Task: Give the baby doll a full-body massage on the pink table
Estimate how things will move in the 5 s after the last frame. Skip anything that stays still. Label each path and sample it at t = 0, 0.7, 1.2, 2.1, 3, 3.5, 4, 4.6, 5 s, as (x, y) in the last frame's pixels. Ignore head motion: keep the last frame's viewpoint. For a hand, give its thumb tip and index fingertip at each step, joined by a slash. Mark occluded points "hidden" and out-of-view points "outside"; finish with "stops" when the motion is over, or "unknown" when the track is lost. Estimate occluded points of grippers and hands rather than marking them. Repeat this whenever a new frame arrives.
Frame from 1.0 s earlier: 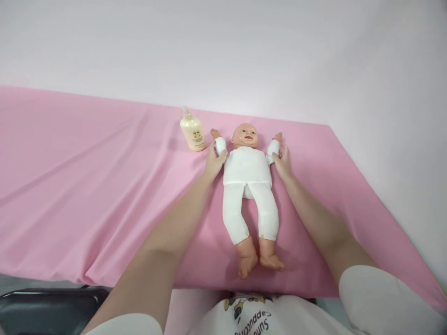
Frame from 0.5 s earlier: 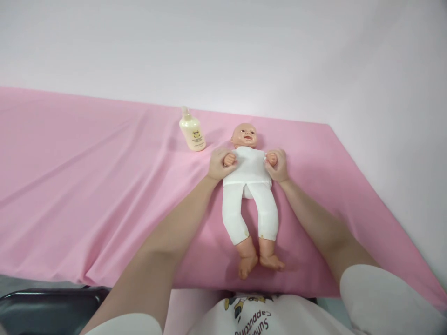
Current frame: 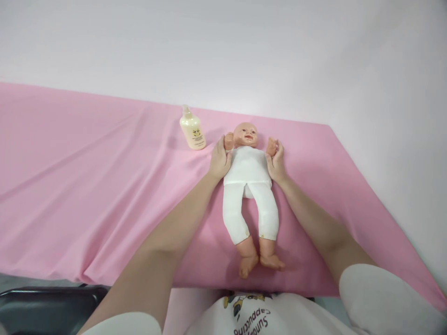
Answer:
right hand: (265, 155)/(273, 139) (269, 154)/(275, 144) (271, 151)/(284, 139) (268, 154)/(276, 139) (268, 153)/(274, 143) (270, 152)/(278, 143) (263, 159)/(265, 153) (271, 153)/(275, 140) (271, 154)/(272, 143)

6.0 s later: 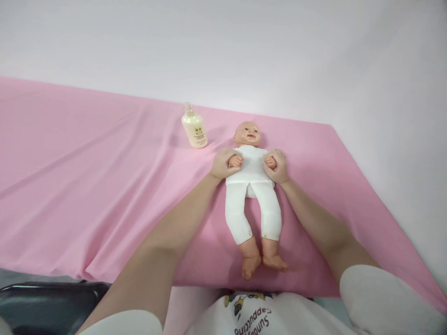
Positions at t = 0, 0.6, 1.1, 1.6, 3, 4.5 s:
left hand: (241, 166)/(240, 160) (230, 148)/(221, 132) (231, 151)/(222, 139) (228, 144)/(205, 127) (227, 149)/(227, 145) (231, 149)/(223, 135)
right hand: (262, 163)/(265, 163) (271, 154)/(277, 140) (270, 154)/(274, 142) (274, 149)/(296, 135) (269, 155)/(272, 144) (269, 151)/(282, 137)

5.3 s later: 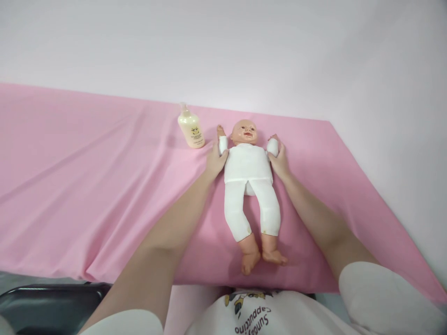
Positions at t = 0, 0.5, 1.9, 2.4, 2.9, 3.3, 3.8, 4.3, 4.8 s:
left hand: (229, 149)/(220, 136) (240, 159)/(239, 155) (228, 151)/(220, 141) (225, 146)/(208, 132) (239, 160)/(235, 156) (231, 148)/(221, 134) (226, 150)/(218, 138) (226, 150)/(206, 134) (233, 152)/(229, 144)
right hand: (266, 151)/(277, 139) (266, 150)/(278, 135) (266, 153)/(272, 142) (265, 150)/(283, 134) (257, 158)/(261, 157) (265, 150)/(279, 134) (267, 154)/(270, 139) (265, 153)/(276, 136) (264, 153)/(274, 136)

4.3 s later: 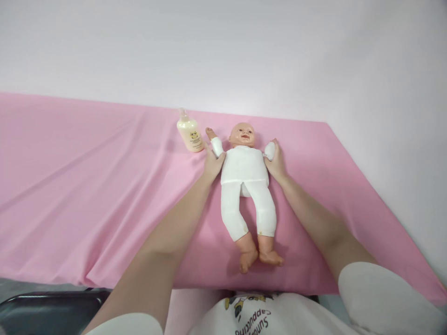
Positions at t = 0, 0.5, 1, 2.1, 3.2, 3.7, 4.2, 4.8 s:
left hand: (224, 153)/(205, 138) (232, 155)/(228, 147) (235, 157)/(231, 145) (224, 150)/(201, 135) (229, 152)/(217, 136) (226, 154)/(222, 144) (229, 153)/(214, 136) (239, 161)/(232, 149)
right hand: (263, 155)/(274, 138) (262, 155)/(272, 138) (258, 159)/(261, 146) (266, 150)/(283, 137) (263, 152)/(275, 138) (265, 154)/(268, 141) (269, 150)/(285, 137) (259, 161)/(260, 153)

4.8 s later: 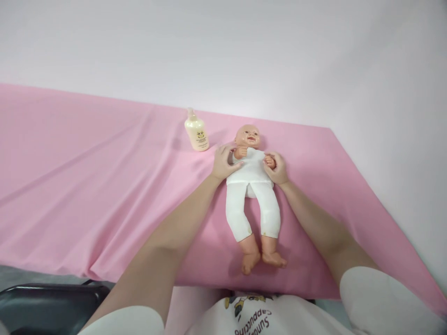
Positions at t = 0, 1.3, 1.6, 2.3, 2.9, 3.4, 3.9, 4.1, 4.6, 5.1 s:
left hand: (243, 162)/(236, 150) (229, 156)/(225, 145) (231, 152)/(214, 135) (241, 161)/(237, 153) (230, 151)/(226, 144) (232, 152)/(225, 142) (239, 157)/(233, 145) (242, 163)/(241, 156) (234, 152)/(223, 136) (232, 153)/(225, 143)
right hand: (263, 162)/(264, 155) (268, 157)/(270, 156) (269, 153)/(282, 141) (261, 161)/(265, 149) (269, 156)/(277, 142) (268, 156)/(276, 143) (270, 154)/(288, 139) (267, 155)/(281, 141) (268, 154)/(280, 140) (268, 155)/(268, 148)

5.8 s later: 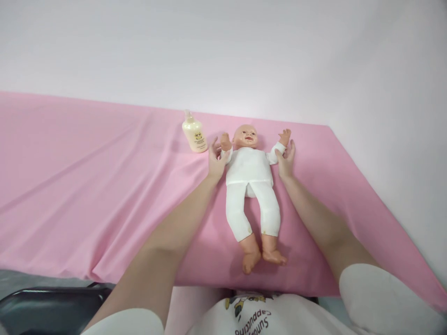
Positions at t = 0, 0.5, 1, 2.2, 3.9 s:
left hand: (230, 151)/(219, 139) (240, 162)/(238, 160) (229, 151)/(221, 137) (242, 165)/(240, 158) (233, 154)/(219, 136)
right hand: (275, 148)/(290, 138) (261, 160)/(262, 158) (267, 153)/(281, 137) (263, 156)/(266, 151) (264, 154)/(278, 142)

